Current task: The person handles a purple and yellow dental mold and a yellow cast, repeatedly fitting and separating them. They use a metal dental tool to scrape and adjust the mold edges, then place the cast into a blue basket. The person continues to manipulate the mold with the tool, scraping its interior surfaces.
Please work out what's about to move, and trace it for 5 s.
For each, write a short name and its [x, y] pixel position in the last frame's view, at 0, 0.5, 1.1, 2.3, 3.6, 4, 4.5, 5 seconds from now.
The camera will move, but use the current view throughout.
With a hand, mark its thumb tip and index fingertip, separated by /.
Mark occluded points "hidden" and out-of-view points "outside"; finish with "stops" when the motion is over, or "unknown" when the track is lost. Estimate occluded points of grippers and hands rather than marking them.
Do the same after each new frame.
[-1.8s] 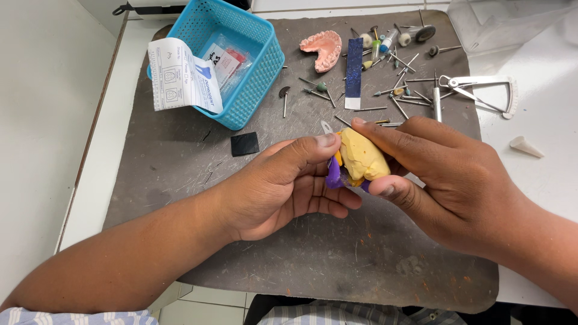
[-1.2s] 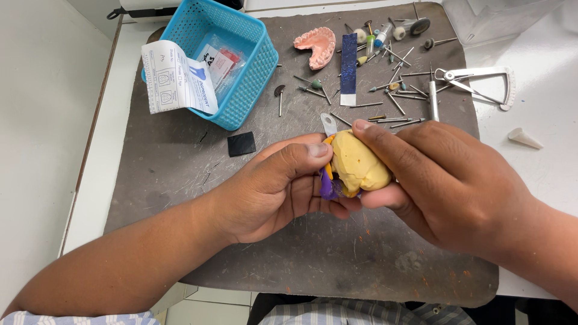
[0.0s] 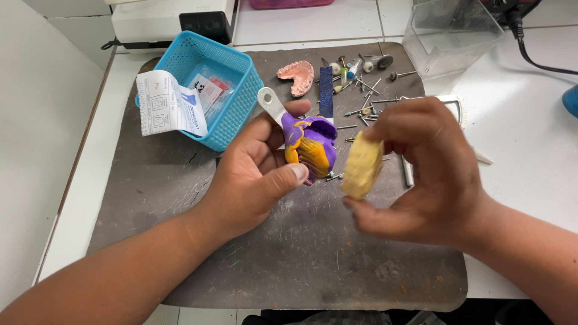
purple and yellow dental impression tray: [309, 144] [309, 138] [325, 161] [297, 142] [304, 141] [299, 139] [282, 138] [259, 140]
yellow dental cast: [362, 165] [401, 110] [393, 120] [377, 129] [372, 114] [365, 106] [367, 121] [367, 121]
left hand: [302, 170]/[307, 108] [296, 168]/[302, 109] [298, 193]/[324, 120] [299, 152]/[293, 99] [303, 172]/[297, 106] [296, 161]/[291, 102] [278, 158]/[279, 108] [257, 159]/[246, 120]
right hand: [353, 192]/[378, 132] [425, 88]/[374, 90] [399, 118]/[385, 95] [371, 129]/[361, 109] [376, 117]/[370, 88] [376, 109]/[379, 83] [371, 131]/[376, 110] [353, 195]/[340, 158]

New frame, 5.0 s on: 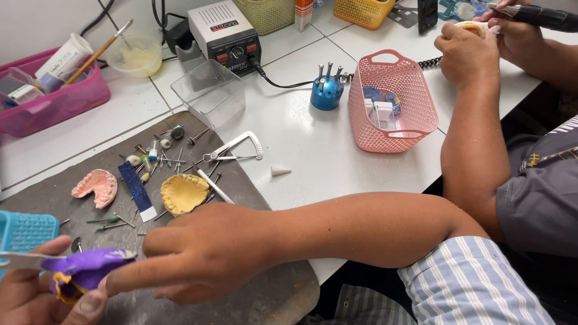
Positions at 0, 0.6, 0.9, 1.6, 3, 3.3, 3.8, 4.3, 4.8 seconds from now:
purple and yellow dental impression tray: [88, 271] [109, 289] [99, 278] [83, 280] [72, 288] [55, 294] [71, 286] [86, 277] [57, 270]
left hand: [93, 293]/[60, 258] outside/[78, 271] [98, 307]/[71, 245] outside/[69, 250] [65, 316]/[68, 247] [50, 313]/[61, 253] [81, 313]/[65, 252] [65, 306]/[79, 251] [23, 309]/[43, 240]
right hand: [170, 298]/[122, 285] [167, 287]/[110, 274] [169, 277]/[110, 254] [167, 287]/[132, 253] [167, 307]/[115, 299] [167, 310]/[116, 307] [163, 313]/[115, 298] [164, 302]/[120, 270] [173, 296]/[123, 239]

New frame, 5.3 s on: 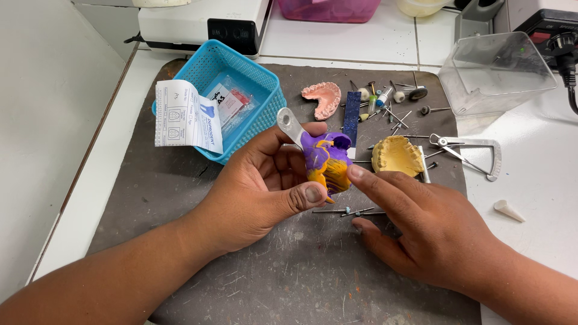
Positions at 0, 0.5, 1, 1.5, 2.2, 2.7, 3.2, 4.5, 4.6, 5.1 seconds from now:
purple and yellow dental impression tray: [327, 162] [326, 164] [328, 164] [346, 174] [336, 191] [321, 178] [341, 200] [318, 163] [317, 168] [325, 180]
left hand: [321, 189]/[326, 131] [323, 194]/[325, 131] [322, 189]/[325, 131] [312, 176]/[321, 126] [325, 183]/[346, 162] [318, 187]/[330, 157] [325, 210]/[349, 168] [291, 186]/[299, 155] [296, 189]/[304, 157] [317, 196]/[322, 166]
right hand: [361, 230]/[354, 165] [360, 232]/[343, 176] [364, 234]/[344, 192] [364, 236]/[357, 175] [359, 220]/[347, 185] [349, 212]/[337, 185] [361, 204]/[378, 169] [349, 189]/[358, 149] [347, 190]/[353, 150] [341, 198]/[346, 160]

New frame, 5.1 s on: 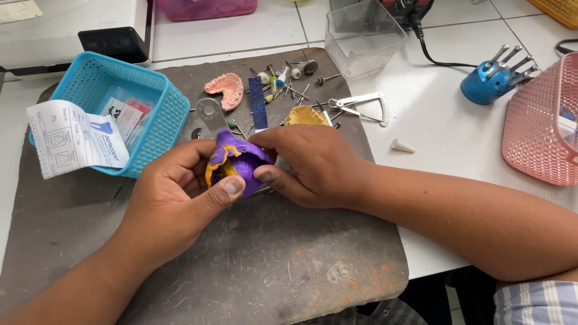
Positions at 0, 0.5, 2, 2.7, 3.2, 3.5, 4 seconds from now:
purple and yellow dental impression tray: [238, 165] [229, 158] [255, 180] [270, 162] [273, 145] [276, 145] [247, 191]
left hand: [233, 183]/[235, 153] [229, 179]/[219, 126] [243, 196]/[248, 161] [210, 155]/[220, 157] [226, 173]/[226, 170] [227, 176]/[228, 160] [256, 248]/[247, 146]
right hand: [255, 177]/[252, 140] [252, 169]/[251, 136] [283, 144]/[282, 138] [317, 109]/[314, 117] [328, 100]/[318, 104] [328, 100]/[319, 102] [300, 148]/[296, 138]

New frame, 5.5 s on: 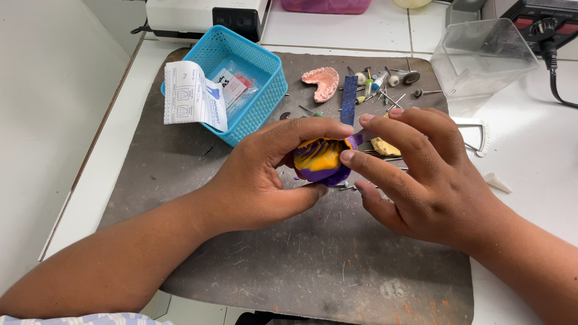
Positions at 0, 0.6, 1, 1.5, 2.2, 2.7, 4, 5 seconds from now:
purple and yellow dental impression tray: [322, 161] [328, 166] [329, 164] [336, 166] [346, 183] [350, 180] [329, 159] [322, 181]
left hand: [327, 193]/[345, 136] [316, 199]/[344, 130] [321, 196]/[345, 128] [317, 195]/[352, 143] [322, 180]/[344, 163] [318, 189]/[330, 181] [326, 177]/[331, 138] [336, 220]/[346, 154]
right hand: [363, 182]/[349, 156] [353, 202]/[336, 153] [356, 199]/[353, 163] [373, 189]/[431, 147] [364, 181]/[357, 146] [389, 157]/[385, 140] [359, 181]/[369, 166] [365, 180]/[360, 183]

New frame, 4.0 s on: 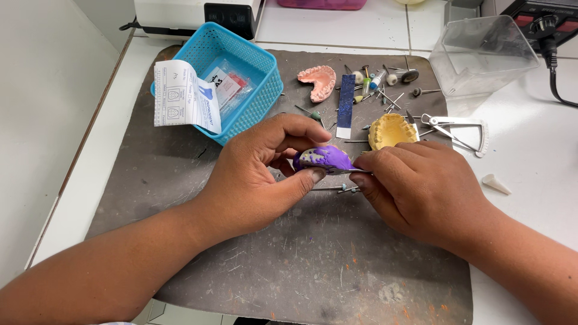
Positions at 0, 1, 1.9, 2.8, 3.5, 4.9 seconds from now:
purple and yellow dental impression tray: [323, 161] [316, 183] [329, 162] [326, 162] [355, 169] [345, 216]
left hand: [320, 179]/[325, 139] [331, 223]/[340, 156] [332, 227]/[346, 172] [310, 240]/[342, 169] [303, 219]/[339, 156] [263, 122]/[254, 85]
right hand: [355, 182]/[364, 167] [360, 182]/[356, 184] [392, 165]/[383, 195] [385, 158]/[379, 182] [396, 155]/[382, 169] [427, 141]/[422, 139]

